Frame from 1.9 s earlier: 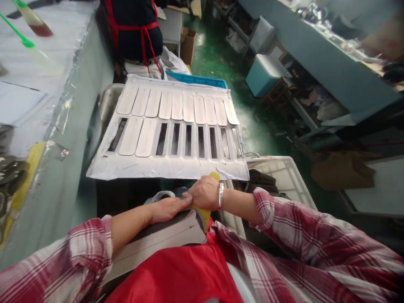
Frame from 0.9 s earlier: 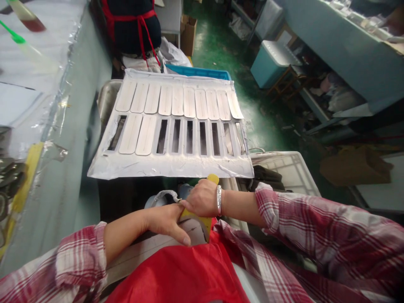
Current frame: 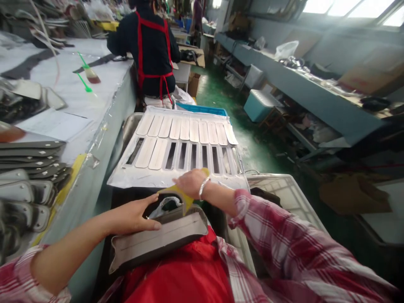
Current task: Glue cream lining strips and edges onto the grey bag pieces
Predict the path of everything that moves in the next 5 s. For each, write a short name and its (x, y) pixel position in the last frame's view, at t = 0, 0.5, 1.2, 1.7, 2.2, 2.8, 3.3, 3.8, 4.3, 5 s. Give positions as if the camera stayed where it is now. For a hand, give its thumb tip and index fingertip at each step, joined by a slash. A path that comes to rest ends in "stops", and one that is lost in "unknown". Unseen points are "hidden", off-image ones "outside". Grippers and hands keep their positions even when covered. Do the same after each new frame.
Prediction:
grey bag with cream lining strip: (159, 238) (167, 239) (173, 235) (175, 234) (177, 240) (176, 236) (176, 238) (166, 240) (165, 247) (166, 245)
yellow plastic scraper: (188, 192) (205, 200) (211, 201) (203, 197) (214, 206) (218, 200) (219, 210) (223, 226) (236, 250) (225, 240)
left hand: (157, 225)/(161, 195) (192, 200)/(190, 186) (206, 218)/(198, 219) (198, 210)/(195, 213) (206, 210)/(202, 213) (215, 202)/(207, 204) (212, 218)/(203, 216) (205, 245)/(200, 203) (203, 237)/(203, 206) (196, 233)/(206, 207)
right hand: (172, 184)/(183, 188) (186, 199)/(192, 198) (193, 204)/(201, 204) (186, 203)/(194, 202) (196, 202)/(203, 206) (201, 199)/(206, 200) (199, 204)/(207, 208) (220, 213)/(221, 220) (229, 251)/(226, 246) (219, 243)/(216, 237)

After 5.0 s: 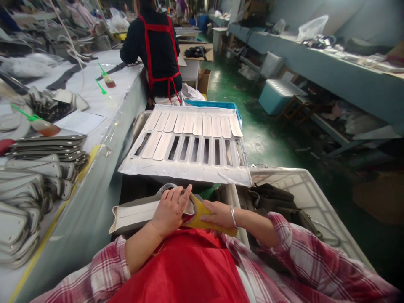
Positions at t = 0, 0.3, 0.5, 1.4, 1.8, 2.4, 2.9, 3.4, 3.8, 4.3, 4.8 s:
grey bag with cream lining strip: (151, 214) (150, 213) (149, 213) (145, 210) (144, 212) (145, 209) (144, 214) stops
yellow plastic scraper: (207, 217) (204, 214) (204, 213) (195, 211) (193, 214) (188, 211) (191, 225) (211, 192) (197, 183) (192, 171) (165, 173)
left hand: (182, 209)/(191, 186) (181, 210)/(191, 187) (181, 207)/(190, 187) (179, 204)/(188, 186) (177, 211)/(186, 188) (179, 216)/(183, 188) (171, 218)/(175, 190) (180, 220)/(181, 194) (182, 217)/(182, 194) (182, 220)/(182, 193) (181, 223)/(181, 196)
right hand: (201, 218)/(200, 214) (197, 216)/(196, 215) (195, 214)/(196, 216) (189, 212)/(192, 212) (188, 214)/(191, 214) (183, 211)/(184, 209) (185, 219)/(188, 229) (203, 185)/(202, 190) (183, 181)/(185, 184) (182, 167)/(184, 172) (165, 174)/(169, 178)

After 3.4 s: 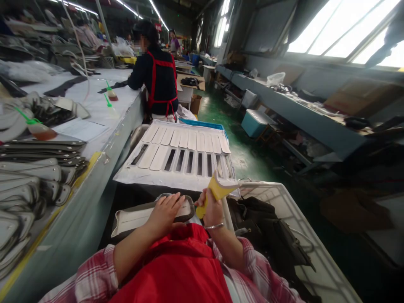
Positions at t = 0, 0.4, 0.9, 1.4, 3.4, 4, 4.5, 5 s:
yellow plastic scraper: (213, 194) (200, 188) (196, 177) (171, 179) (187, 175) (170, 186) (140, 197) (121, 197)
left hand: (183, 223)/(184, 198) (185, 220)/(185, 199) (186, 222)/(185, 198) (183, 226)/(184, 201) (184, 223)/(185, 199) (103, 210)/(120, 205) (90, 201)/(118, 194) (108, 197)/(120, 206)
right hand: (207, 188)/(205, 192) (189, 185)/(188, 189) (188, 173)/(188, 178) (171, 180)/(174, 184) (181, 173)/(182, 180) (167, 188)/(167, 185) (126, 196)/(138, 192) (101, 207)/(112, 204)

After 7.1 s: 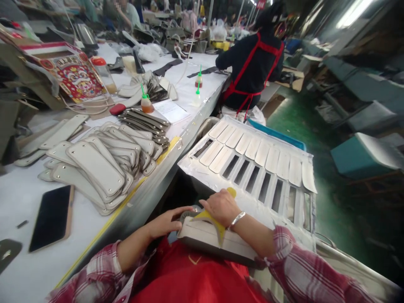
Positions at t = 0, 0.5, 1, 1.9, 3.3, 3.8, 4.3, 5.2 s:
grey bag with cream lining strip: (220, 240) (216, 238) (223, 237) (229, 239) (219, 241) (211, 230) (214, 223) (229, 228)
yellow plastic scraper: (217, 215) (191, 200) (193, 190) (198, 190) (267, 236) (250, 267) (266, 269) (294, 274)
left hand: (182, 228)/(193, 210) (183, 202)/(182, 214) (197, 204)/(199, 203) (205, 205)/(206, 206) (197, 251)/(193, 238) (200, 208)/(198, 210) (224, 229)/(213, 198) (239, 246)/(248, 215)
right hand: (201, 201)/(211, 210) (179, 204)/(184, 202) (174, 203)/(183, 198) (181, 202)/(188, 198) (251, 212)/(243, 226) (240, 241)/(233, 251) (199, 301)/(199, 294) (299, 254)/(287, 266)

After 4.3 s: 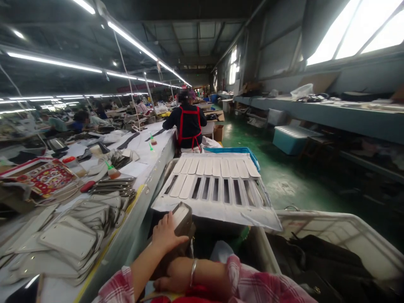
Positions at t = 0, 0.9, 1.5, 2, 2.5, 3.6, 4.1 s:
grey bag with cream lining strip: (175, 231) (186, 229) (190, 221) (188, 222) stops
yellow plastic scraper: (214, 242) (233, 234) (229, 215) (221, 206) (218, 204) (219, 209) (222, 208)
left hand: (183, 231)/(171, 213) (196, 238)/(198, 212) (212, 200)/(219, 210) (206, 198)/(215, 213) (207, 200)/(212, 212) (208, 200)/(211, 216) (210, 202)/(210, 218)
right hand: (159, 284)/(166, 288) (229, 218)/(230, 232) (228, 202)/(230, 212) (209, 200)/(217, 207) (205, 201)/(213, 206) (205, 201)/(213, 208) (206, 202)/(214, 209)

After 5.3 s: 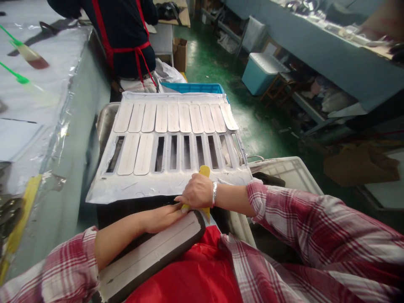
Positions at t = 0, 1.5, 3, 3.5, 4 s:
grey bag with cream lining strip: (151, 254) (158, 256) (164, 251) (157, 257) (144, 258)
yellow plastic scraper: (200, 192) (213, 211) (213, 196) (228, 196) (200, 202)
left hand: (188, 209)/(193, 206) (206, 231)/(207, 211) (200, 217)/(202, 210) (182, 219)/(188, 210) (180, 227)/(189, 210)
right hand: (175, 199)/(188, 199) (189, 207)/(192, 204) (189, 199)/(200, 198) (228, 158)/(218, 192) (194, 166)/(195, 199)

